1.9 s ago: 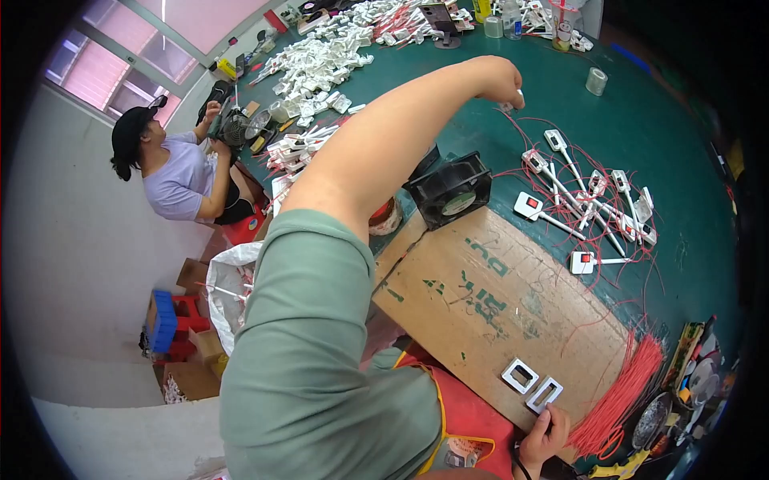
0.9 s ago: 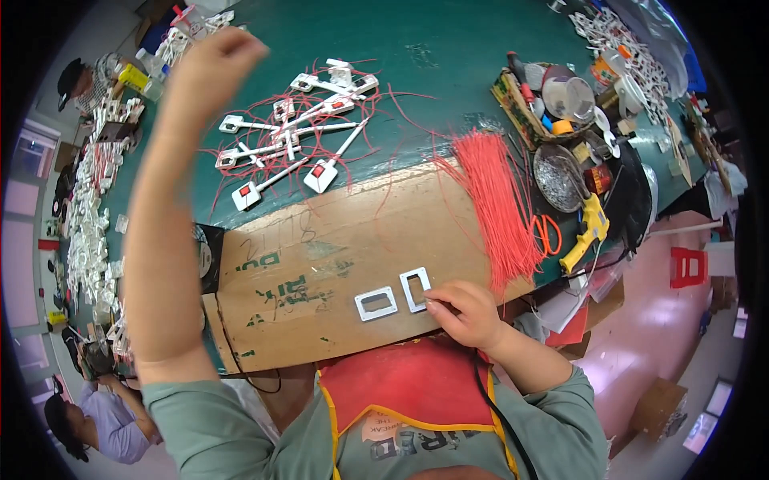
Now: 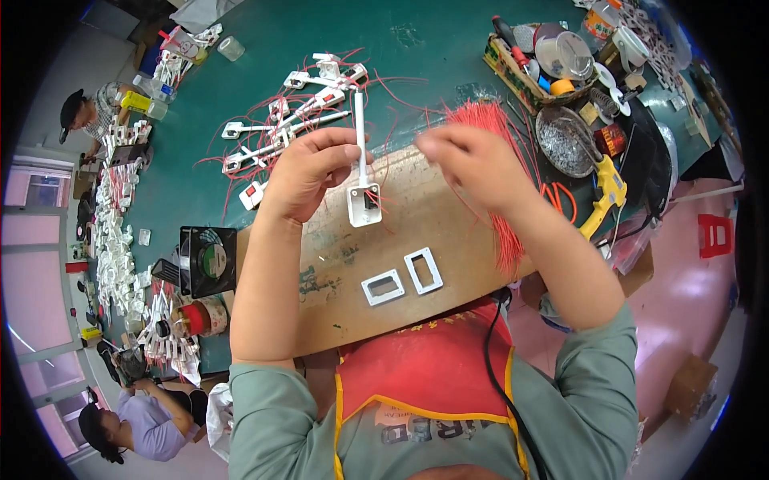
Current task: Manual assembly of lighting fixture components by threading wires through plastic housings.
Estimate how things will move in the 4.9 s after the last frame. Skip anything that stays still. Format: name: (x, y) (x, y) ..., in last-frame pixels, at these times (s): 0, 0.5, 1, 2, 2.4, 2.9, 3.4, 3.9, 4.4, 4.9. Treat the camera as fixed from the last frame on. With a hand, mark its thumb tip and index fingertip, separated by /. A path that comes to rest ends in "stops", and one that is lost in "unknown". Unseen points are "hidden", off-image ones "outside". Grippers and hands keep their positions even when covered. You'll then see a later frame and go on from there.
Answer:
white switch housing with tube: (363, 182) (369, 209) (438, 183) hidden hidden hidden hidden hidden hidden hidden
white switch housing with tube: (256, 192) (256, 192) (256, 192) (256, 192) (289, 166) (287, 166) (353, 213) (369, 235) (367, 234) (322, 213)
left hand: (355, 149)/(363, 140) (364, 174)/(382, 173) (352, 160)/(374, 152) (282, 143)/(284, 136) (280, 151)/(278, 148) (277, 174)/(282, 156) (351, 183)/(350, 159) (369, 194)/(385, 190) (367, 194)/(379, 188) (309, 177)/(315, 172)
right hand: (424, 144)/(420, 149) (374, 108)/(363, 119) (466, 88)/(448, 103) (670, 330)/(671, 322) (715, 279)/(714, 271) (669, 220)/(667, 200) (411, 167)/(408, 175) (373, 137)/(375, 154) (359, 140)/(376, 138) (390, 141)/(411, 136)

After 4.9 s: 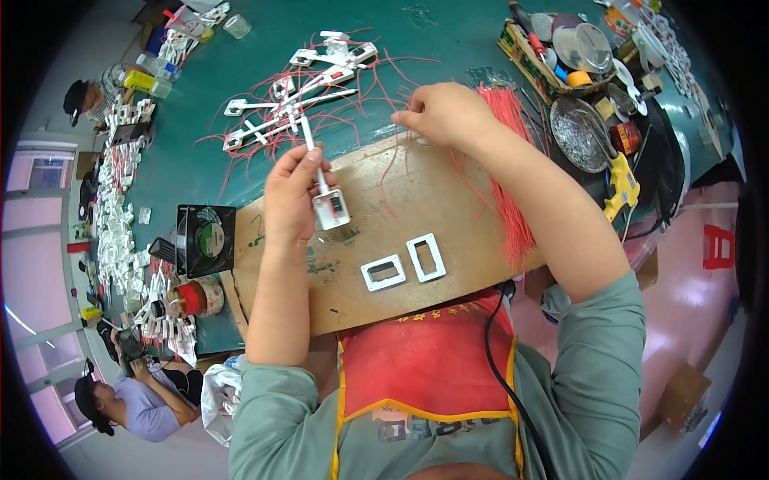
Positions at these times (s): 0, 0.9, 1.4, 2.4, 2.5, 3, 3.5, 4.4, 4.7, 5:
white switch housing with tube: (324, 190) (324, 191) (326, 186) (326, 187) (326, 187) (324, 186) (321, 183) (446, 114) (671, 311) (694, 362)
small bunch of loose red wires: (396, 146) (405, 148) (411, 121) (406, 49) (428, 48) (453, 86) (424, 93) (622, 261) (667, 342) (660, 368)
left hand: (313, 152)/(319, 148) (313, 155)/(314, 157) (316, 152)/(317, 154) (316, 154)/(317, 154) (316, 153)/(317, 154) (317, 153)/(318, 154) (305, 151)/(307, 152) (279, 149)/(290, 146) (262, 145)/(270, 137) (260, 135)/(264, 131)
right hand: (399, 118)/(421, 115) (409, 131)/(439, 123) (397, 86)/(427, 57) outside outside (400, 32)/(418, 32) (407, 63)/(417, 64) (404, 66)/(419, 74) unknown

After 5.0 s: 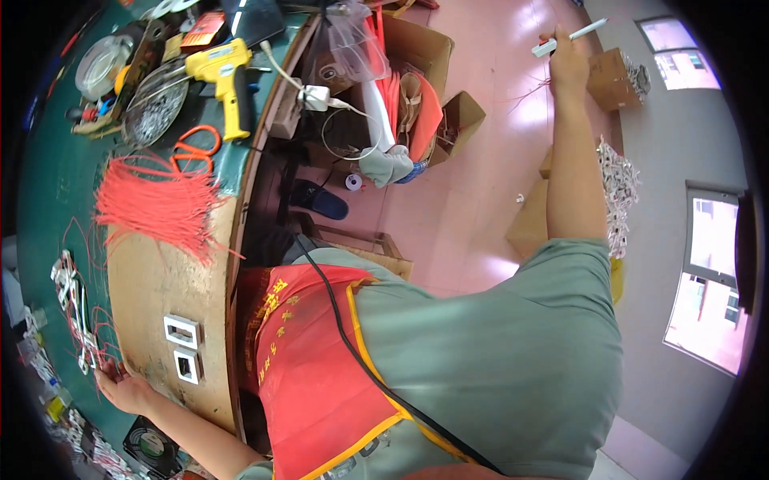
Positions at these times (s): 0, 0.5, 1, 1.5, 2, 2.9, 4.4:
white switch housing with tube: (560, 41) (516, 89) hidden hidden hidden hidden hidden
white switch housing with tube: (75, 294) (75, 294) (75, 294) (75, 294) (80, 292) (110, 318) (134, 385)
left hand: (96, 373)/(97, 366) (95, 420)/(95, 413) (92, 411)/(90, 405) (88, 370)/(87, 369) (82, 315)/(81, 303) (104, 348)/(88, 346) (109, 387)/(110, 376)
right hand: (557, 29)/(542, 37) (517, 82)/(513, 87) (482, 127)/(480, 130) outside (77, 97)/(72, 90) (113, 322)/(115, 319) (98, 351)/(103, 337)

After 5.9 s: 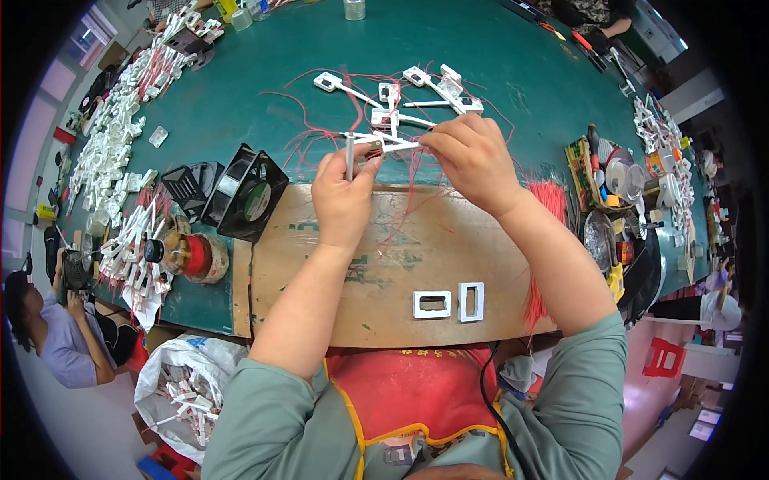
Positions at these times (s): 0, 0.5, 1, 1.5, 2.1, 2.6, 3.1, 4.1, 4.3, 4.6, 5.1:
white switch housing with tube: (350, 168) (386, 182) (367, 186) (352, 208) (356, 208) (345, 197) (346, 206) (343, 174) (365, 186) (381, 191) (391, 150)
white switch housing with tube: (377, 149) (417, 175) (404, 210) (347, 191) (363, 197) (351, 194) (351, 198) (355, 169) (382, 181) (386, 187) (412, 169)
white switch housing with tube: (403, 134) (403, 134) (403, 134) (408, 141) (383, 162) (355, 207) (354, 212) (348, 173) (373, 186) (381, 189) hidden
tangle of loose red wires: hidden hidden hidden (414, 215) (407, 231) (409, 220) (410, 222) (396, 240) (392, 235) (384, 262) hidden
left hand: (378, 162)/(370, 153) (407, 190)/(397, 193) (402, 185)/(394, 175) (346, 169)/(342, 152) (360, 156)/(347, 146) (346, 157)/(346, 158) (354, 165)/(351, 154) (378, 175)/(373, 177) (388, 196)/(368, 182) (393, 202)/(388, 198) (418, 205)/(387, 154)
right hand: (440, 151)/(431, 143) (471, 154)/(457, 146) (449, 168)/(431, 159) (394, 169)/(414, 132) (393, 178)/(395, 173) (420, 133)/(420, 118) (492, 163)/(487, 155) (474, 174)/(466, 170) (435, 211)/(431, 209) (396, 190)/(385, 201) (404, 166)/(388, 173)

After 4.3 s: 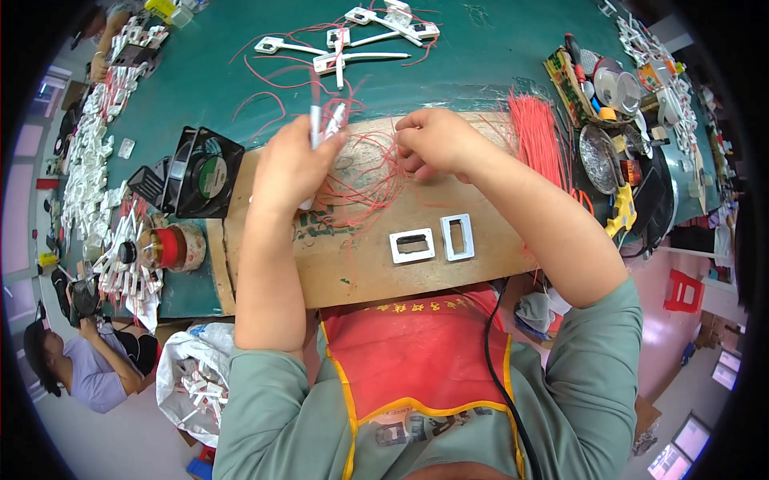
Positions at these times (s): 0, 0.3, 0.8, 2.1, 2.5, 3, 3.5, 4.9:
white switch housing with tube: (316, 134) (333, 135) (332, 90) hidden (629, 407) (594, 355) hidden hidden
white switch housing with tube: (332, 125) (336, 129) (360, 98) hidden (637, 413) (596, 360) hidden hidden
white switch housing with tube: (324, 132) (331, 133) hidden hidden (635, 410) (596, 357) hidden hidden
tangle of loose red wires: (363, 180) (359, 210) hidden hidden hidden hidden hidden hidden
left hand: (341, 138)/(321, 130) (347, 143)/(344, 141) (368, 139)/(330, 96) (347, 212)/(341, 217) (252, 124)/(247, 122) (216, 96)/(206, 99) (506, 225)/(496, 213) (438, 155)/(434, 144)
right hand: (397, 143)/(396, 144) (346, 130)/(342, 145) (352, 103)/(338, 116) unknown

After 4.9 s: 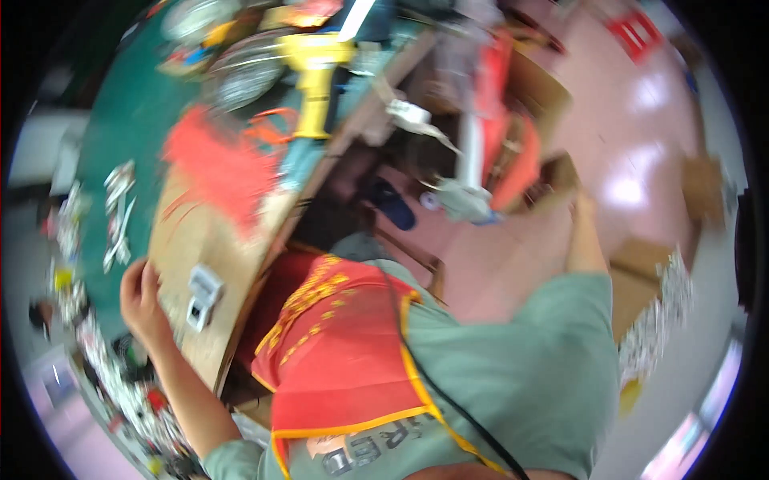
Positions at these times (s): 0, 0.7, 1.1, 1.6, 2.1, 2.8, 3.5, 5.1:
white housing with long pointed tube: hidden (103, 256) (121, 268) (118, 296) (125, 290) stops
white switch housing with tube: hidden (96, 245) (123, 266) (146, 276) (122, 282) stops
white switch housing with tube: (88, 280) (88, 280) (88, 280) (88, 280) (88, 280) (84, 286) (112, 312) (112, 312)
few thin red wire strands: hidden hidden (104, 243) (103, 257) (102, 269) (85, 257) (72, 187) (77, 232)
left hand: (142, 274)/(141, 266) (110, 255)/(105, 260) (121, 271)/(125, 271) (123, 297)/(125, 295) (113, 303)/(111, 302) (121, 310)/(110, 301) (113, 313)/(104, 308) (114, 313)/(107, 309)
right hand: (574, 180)/(581, 181) (631, 81)/(621, 75) (173, 77)/(162, 67) (131, 283)/(129, 278) (103, 272)/(109, 267) (88, 251)/(88, 243) (84, 197)/(86, 181) (85, 234)/(93, 229)

